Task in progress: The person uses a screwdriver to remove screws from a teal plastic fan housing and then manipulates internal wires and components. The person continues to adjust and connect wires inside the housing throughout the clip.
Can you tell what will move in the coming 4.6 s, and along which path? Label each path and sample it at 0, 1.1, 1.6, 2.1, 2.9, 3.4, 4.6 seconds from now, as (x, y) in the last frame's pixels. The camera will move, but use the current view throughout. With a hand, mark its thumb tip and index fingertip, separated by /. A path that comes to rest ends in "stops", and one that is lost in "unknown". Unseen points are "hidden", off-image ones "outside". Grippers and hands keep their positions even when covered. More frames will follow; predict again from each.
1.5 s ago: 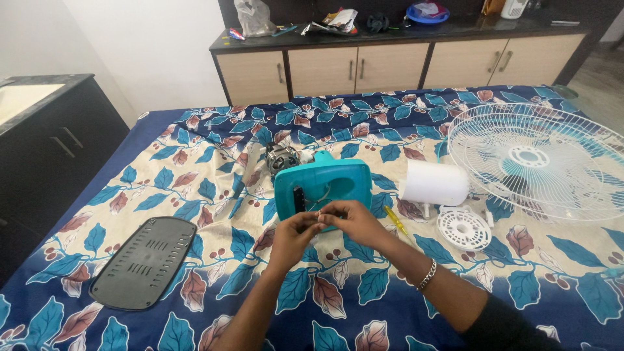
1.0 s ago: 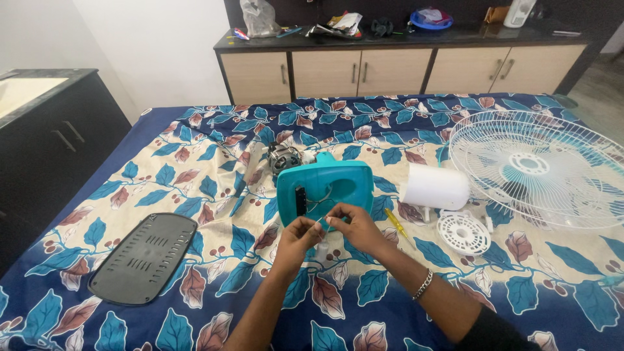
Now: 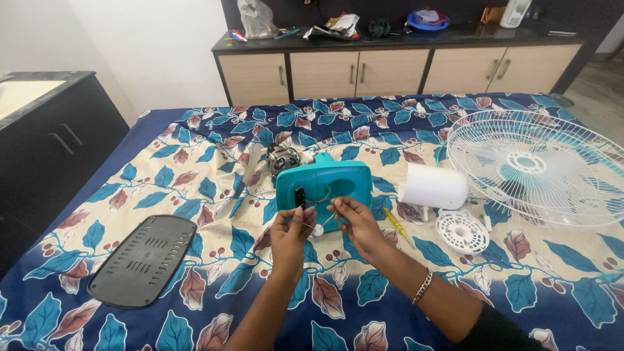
small white capacitor with wires: (318, 230) (325, 245) (332, 238) (336, 241) (337, 242) (409, 236) (429, 225)
left hand: (298, 210)/(302, 212) (291, 208)/(298, 211) (316, 222)/(319, 207) (311, 222)/(312, 218) (302, 222)/(304, 218) (311, 199)/(307, 194) (306, 216)/(294, 204)
right hand: (340, 202)/(333, 203) (324, 214)/(321, 215) (322, 215)/(316, 216) (321, 220)/(317, 221) (328, 215)/(324, 219) (393, 198)/(388, 200) (326, 214)/(335, 198)

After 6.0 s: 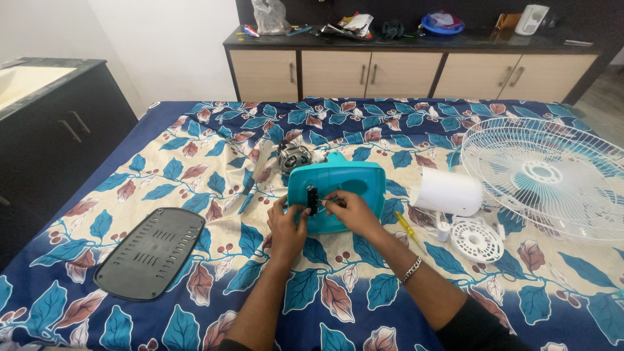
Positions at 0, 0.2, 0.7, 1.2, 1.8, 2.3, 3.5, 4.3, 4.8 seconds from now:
teal plastic fan housing: (336, 194) (336, 194) (337, 195) (336, 195) (338, 196) (338, 195) (335, 185) (329, 178) (329, 178)
black switch block with wires: (312, 200) (312, 200) (312, 200) (312, 200) (316, 207) (325, 212) stops
left hand: (309, 213)/(305, 209) (308, 213)/(305, 210) (310, 213)/(306, 211) (310, 214)/(305, 207) (315, 219)/(312, 217) (310, 216)/(307, 205) (296, 199)/(286, 181) (374, 213)/(374, 203) (412, 246)/(417, 235)
right hand: (325, 203)/(324, 201) (325, 203)/(324, 199) (321, 203)/(324, 201) (322, 201)/(324, 197) (330, 200)/(328, 198) (369, 199)/(366, 198) (372, 209)/(380, 192) (420, 211)/(418, 205) (456, 257)/(464, 218)

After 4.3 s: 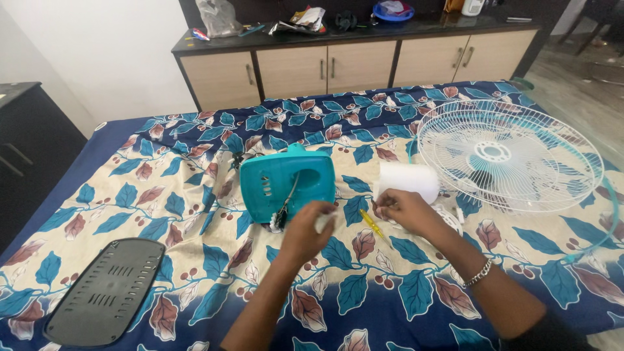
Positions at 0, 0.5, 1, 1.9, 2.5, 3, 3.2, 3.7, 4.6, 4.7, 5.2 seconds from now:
teal plastic fan housing: (288, 184) (288, 184) (288, 184) (288, 184) (288, 184) (288, 184) (288, 184) (285, 192) (300, 200) (292, 202) (292, 202)
small white capacitor with wires: (405, 227) (405, 227) (405, 227) (433, 214) (397, 212) (321, 230) (332, 225) (359, 219) hidden hidden hidden
black switch block with wires: (279, 219) (279, 219) (279, 219) (279, 219) (279, 219) (279, 219) (279, 219) (279, 219) (279, 219) (289, 241) (291, 236)
yellow screwdriver: (373, 225) (370, 217) (372, 225) (385, 232) (399, 234) (411, 237) stops
white perforated round plate: (449, 223) (431, 229) (444, 215) stops
left hand: (332, 221)/(331, 211) (375, 247)/(380, 236) (361, 237)/(364, 235) (367, 236)/(373, 229) (386, 233)/(385, 218) (310, 242)/(313, 237) (300, 236)/(300, 231) (247, 215)/(239, 204) (284, 239)/(264, 219) (293, 246)/(272, 221) (293, 242)/(285, 227)
right hand: (379, 211)/(378, 205) (419, 252)/(424, 211) (432, 241)/(444, 216) (426, 220)/(434, 213) (395, 218)/(395, 205) (321, 235)/(318, 221) (333, 226)/(329, 213) (364, 210)/(357, 206) (345, 215)/(344, 216) (349, 219)/(348, 217) (333, 236)/(334, 223)

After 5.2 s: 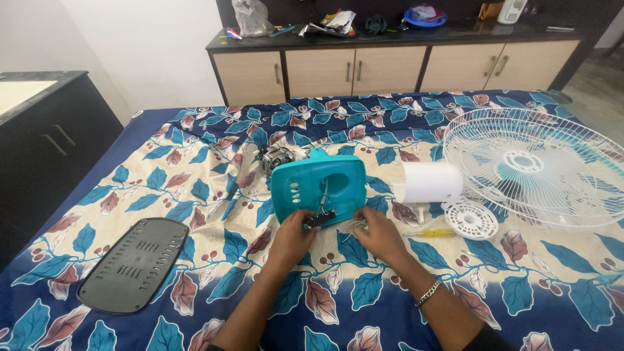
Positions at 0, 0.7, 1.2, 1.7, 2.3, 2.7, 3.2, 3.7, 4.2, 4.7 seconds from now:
black switch block with wires: (319, 219) (302, 217) (293, 213) (308, 225) (323, 227) (321, 228) (319, 226) (319, 225) (316, 224) (311, 223)
small metal scissors: hidden hidden hidden hidden hidden hidden hidden hidden (405, 205) (324, 220)
left hand: (317, 229)/(310, 214) (302, 217)/(296, 208) (294, 214)/(290, 201) (304, 220)/(303, 201) (313, 219)/(313, 217) (306, 210)/(307, 212) stops
right hand: (356, 227)/(358, 214) (314, 213)/(310, 200) (313, 209)/(306, 202) (320, 215)/(315, 210) (392, 215)/(393, 208) (474, 254)/(481, 249) (486, 267)/(491, 264) (490, 265)/(495, 263) (417, 211)/(417, 203) (340, 206)/(332, 214)

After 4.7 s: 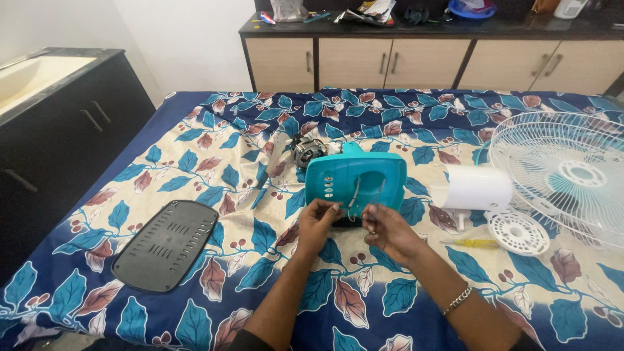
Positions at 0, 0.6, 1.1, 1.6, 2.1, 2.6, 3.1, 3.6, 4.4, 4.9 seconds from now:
small metal scissors: (359, 218) (350, 227) (350, 228) (348, 229) (348, 228) (324, 255) (348, 226) (351, 226) (380, 210) (379, 211)
left hand: (334, 206)/(335, 207) (336, 210)/(338, 209) (336, 211)/(338, 212) (334, 212)/(338, 208) (341, 217)/(337, 202) (343, 212)/(339, 205) (344, 213)/(330, 193) (343, 213)/(326, 194) (348, 223)/(343, 201) (350, 227)/(340, 202)
right hand: (377, 205)/(367, 213) (351, 226)/(350, 248) (351, 225)/(352, 246) (350, 226)/(351, 244) (350, 227)/(352, 245) (330, 268)/(340, 273) (353, 222)/(354, 247) (353, 220)/(357, 243) (380, 204)/(374, 220) (373, 214)/(367, 220)

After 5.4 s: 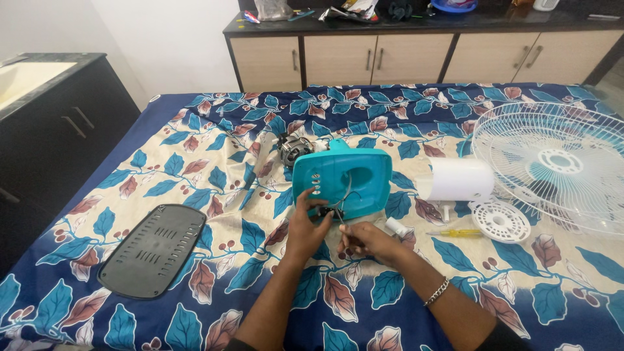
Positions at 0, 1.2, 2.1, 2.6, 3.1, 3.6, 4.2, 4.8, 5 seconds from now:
right hand: (343, 226)/(349, 245) (341, 232)/(351, 242) (339, 234)/(355, 247) (338, 230)/(352, 247) (338, 227)/(353, 244) (338, 232)/(351, 248) (344, 234)/(356, 235) (351, 241)/(364, 249) (345, 242)/(360, 257)

